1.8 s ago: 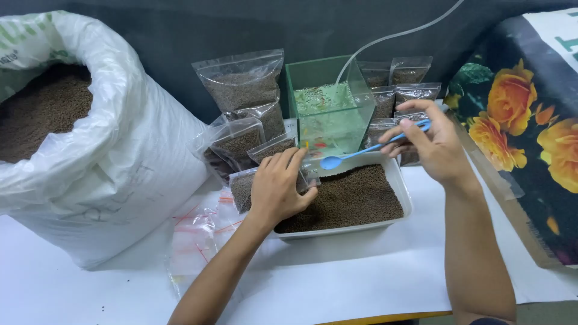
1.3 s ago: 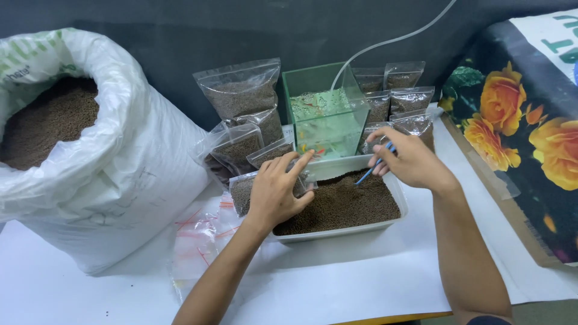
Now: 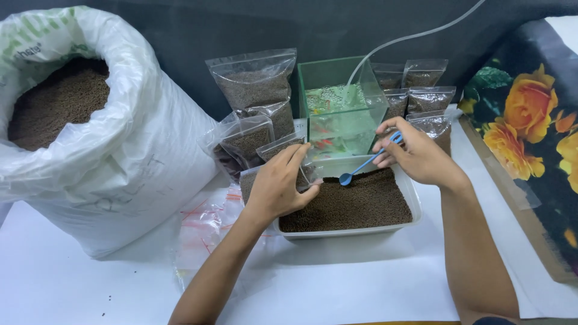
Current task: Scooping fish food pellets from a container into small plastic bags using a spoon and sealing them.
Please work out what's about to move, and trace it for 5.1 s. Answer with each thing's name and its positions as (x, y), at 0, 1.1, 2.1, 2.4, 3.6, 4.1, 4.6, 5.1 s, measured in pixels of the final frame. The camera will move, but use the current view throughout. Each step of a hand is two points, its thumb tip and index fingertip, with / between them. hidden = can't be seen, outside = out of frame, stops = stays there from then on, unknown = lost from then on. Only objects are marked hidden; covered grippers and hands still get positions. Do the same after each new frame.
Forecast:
blue plastic spoon: (370, 161) (333, 193) (366, 172) (370, 165) (388, 141) (371, 166) (368, 175) (393, 150)
small clear zip bag of pellets: (278, 181) (282, 170) (287, 176) stops
left hand: (318, 185)/(312, 144) (308, 173)/(304, 135) (320, 180)/(314, 141) (323, 183)/(317, 146) (327, 185)/(327, 149) stops
right hand: (383, 142)/(377, 132) (341, 174)/(343, 188) (373, 140)/(372, 156) (373, 138)/(369, 155) (420, 112)/(418, 111) (377, 138)/(371, 144) (378, 146)/(369, 143) (418, 116)/(412, 111)

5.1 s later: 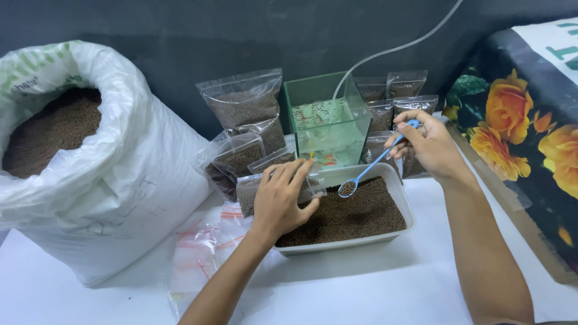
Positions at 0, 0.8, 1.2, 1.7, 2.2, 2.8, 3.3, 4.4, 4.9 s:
blue plastic spoon: (379, 158) (383, 145) (340, 195) (365, 174) (357, 155) (358, 172) (358, 181) (379, 145) (344, 189)
left hand: (317, 197)/(313, 161) (316, 192)/(310, 154) (316, 194)/(312, 157) (316, 191)/(310, 155) (315, 193)/(311, 156) (314, 189)/(312, 152) stops
right hand: (400, 124)/(394, 119) (415, 113)/(411, 107) (344, 174)/(334, 178) (377, 142)/(368, 137) (379, 135)/(372, 124) (364, 150)/(356, 151) (363, 152)/(352, 151) (405, 115)/(403, 109) (348, 164)/(337, 164)

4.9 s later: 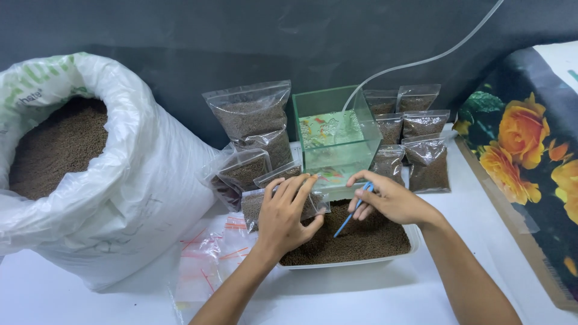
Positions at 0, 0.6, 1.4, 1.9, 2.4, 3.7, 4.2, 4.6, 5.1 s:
blue plastic spoon: (350, 216) (385, 171) (350, 216) (368, 200) (365, 179) (383, 172) (375, 187) (360, 216) (384, 174)
right hand: (356, 191)/(343, 188) (414, 148)/(411, 135) (357, 198)/(345, 198) (382, 169)/(374, 162) (391, 163)/(383, 154) (414, 149)/(411, 139) (392, 159)/(383, 159) (364, 188)/(351, 185) (416, 148)/(411, 139)

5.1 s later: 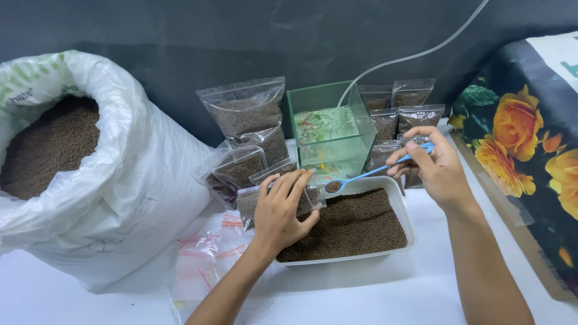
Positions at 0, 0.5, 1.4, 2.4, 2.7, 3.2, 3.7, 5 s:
blue plastic spoon: (379, 169) (377, 181) (379, 170) (346, 216) (361, 198) (362, 180) (372, 184) (359, 179)
small clear zip bag of pellets: (279, 202) (280, 202) (279, 202) (279, 202) (278, 203) (278, 203) (272, 189) (277, 205)
left hand: (315, 207)/(312, 172) (315, 206)/(312, 171) (316, 206)/(310, 172) (315, 206)/(310, 171) (314, 207)/(309, 172) (314, 207)/(309, 171) (291, 193)/(271, 161) (316, 204)/(305, 173)
right hand: (411, 142)/(406, 133) (391, 152)/(384, 154) (410, 144)/(403, 137) (353, 188)/(342, 192) (380, 164)/(368, 163) (392, 162)/(378, 156) (385, 161)/(376, 160) (387, 164)/(379, 159)

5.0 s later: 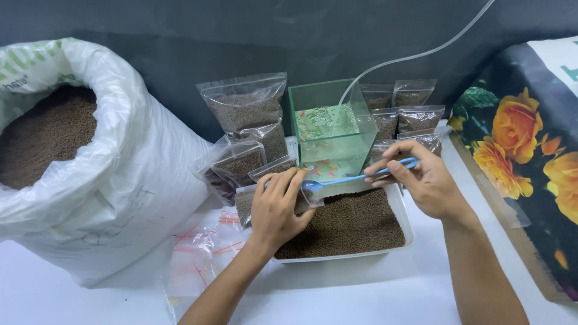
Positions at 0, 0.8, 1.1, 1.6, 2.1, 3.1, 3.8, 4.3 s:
blue plastic spoon: (360, 177) (350, 216) (360, 207) (381, 175) (381, 183) (384, 172) (342, 201) (359, 204)
right hand: (390, 162)/(381, 157) (351, 195)/(342, 197) (368, 180)/(358, 180) (407, 150)/(409, 149) (398, 158)/(393, 158) (410, 147)/(410, 143) (352, 184)/(343, 185) (371, 176)/(360, 172)

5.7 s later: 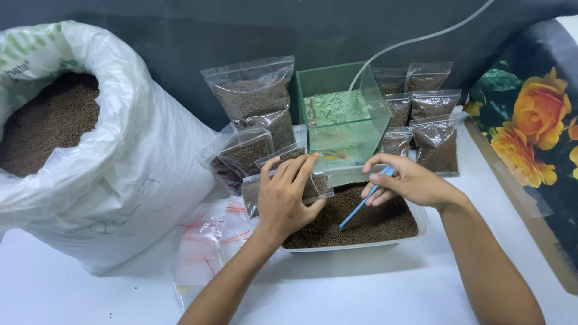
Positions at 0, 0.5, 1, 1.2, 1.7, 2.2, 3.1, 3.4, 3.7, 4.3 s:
blue plastic spoon: (364, 200) (397, 159) (392, 169) (359, 198) (375, 187) (378, 166) (365, 199) (387, 176) (380, 161) (402, 152)
small clear zip bag of pellets: (285, 190) (285, 191) (286, 190) (286, 190) (286, 191) (286, 191) (286, 190) (286, 191) (286, 191) (281, 177)
left hand: (326, 197)/(317, 156) (322, 195)/(316, 156) (322, 194)/(318, 155) (325, 196)/(317, 155) (324, 197)/(318, 155) (323, 196)/(317, 154) (328, 195)/(320, 157) (322, 196)/(319, 157) (322, 195)/(317, 156) (304, 178)/(287, 147)
right hand: (368, 177)/(359, 176) (426, 135)/(427, 131) (415, 136)/(410, 138) (366, 181)/(357, 183) (391, 159)/(381, 157) (411, 150)/(403, 146) (372, 176)/(361, 176) (410, 149)/(407, 148) (413, 143)/(410, 142) (431, 132)/(431, 129)

